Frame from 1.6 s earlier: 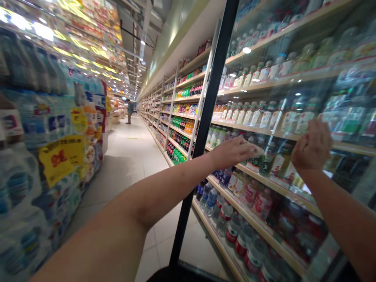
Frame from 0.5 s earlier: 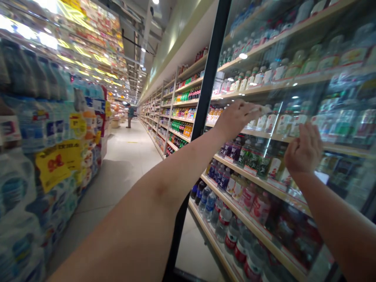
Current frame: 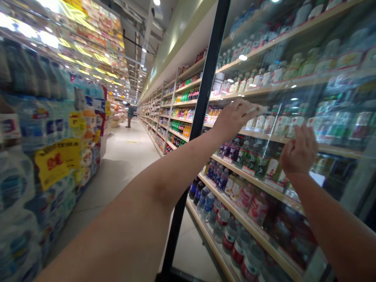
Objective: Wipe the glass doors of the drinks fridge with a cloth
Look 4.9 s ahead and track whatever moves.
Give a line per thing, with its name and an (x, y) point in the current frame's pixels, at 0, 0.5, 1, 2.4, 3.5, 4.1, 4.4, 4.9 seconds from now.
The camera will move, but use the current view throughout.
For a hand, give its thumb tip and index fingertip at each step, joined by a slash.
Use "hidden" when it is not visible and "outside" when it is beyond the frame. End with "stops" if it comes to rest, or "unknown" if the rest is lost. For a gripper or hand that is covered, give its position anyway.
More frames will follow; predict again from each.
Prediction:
small white cloth: (260, 110) (250, 137) (231, 145) (274, 112) (290, 117) (266, 133) (270, 131) (248, 138)
left hand: (246, 121)/(259, 117) (236, 139)/(248, 138) (228, 152)/(237, 137) (231, 137)/(230, 118) stops
right hand: (292, 141)/(296, 126) (290, 142)/(295, 126) (232, 154)/(234, 136) (276, 118)/(275, 105) (284, 130)/(282, 118) (271, 146)/(264, 131) (274, 143)/(268, 128) (260, 144)/(250, 131)

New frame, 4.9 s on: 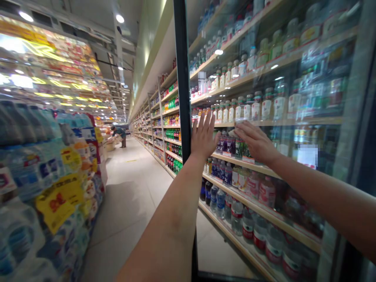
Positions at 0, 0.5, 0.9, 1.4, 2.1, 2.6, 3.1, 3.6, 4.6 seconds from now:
small white cloth: (235, 132) (235, 112) (224, 116) (226, 117) (249, 110) (252, 117) (252, 119) (271, 108) (276, 116)
right hand: (247, 134)/(235, 125) (241, 122)/(228, 114) (229, 126)/(216, 116) (231, 127)/(220, 117) (253, 123)/(240, 113) (259, 127)/(248, 115) (263, 126)/(249, 115) (275, 121)/(264, 108) (279, 129)/(273, 112)

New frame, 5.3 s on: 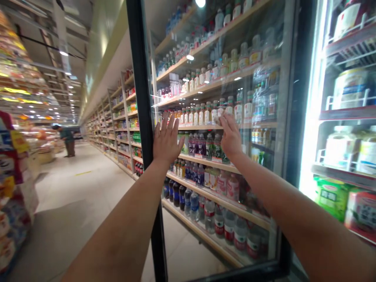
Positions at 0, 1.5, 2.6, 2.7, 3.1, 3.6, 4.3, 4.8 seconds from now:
small white cloth: (222, 119) (242, 120) (228, 112) (223, 114) (209, 122) (215, 115) (215, 119) (231, 113)
right hand: (226, 132)/(217, 119) (244, 125)/(243, 113) (232, 125)/(225, 107) (230, 127)/(221, 110) (221, 131)/(208, 119) (222, 128)/(210, 113) (227, 127)/(214, 115) (234, 128)/(224, 114)

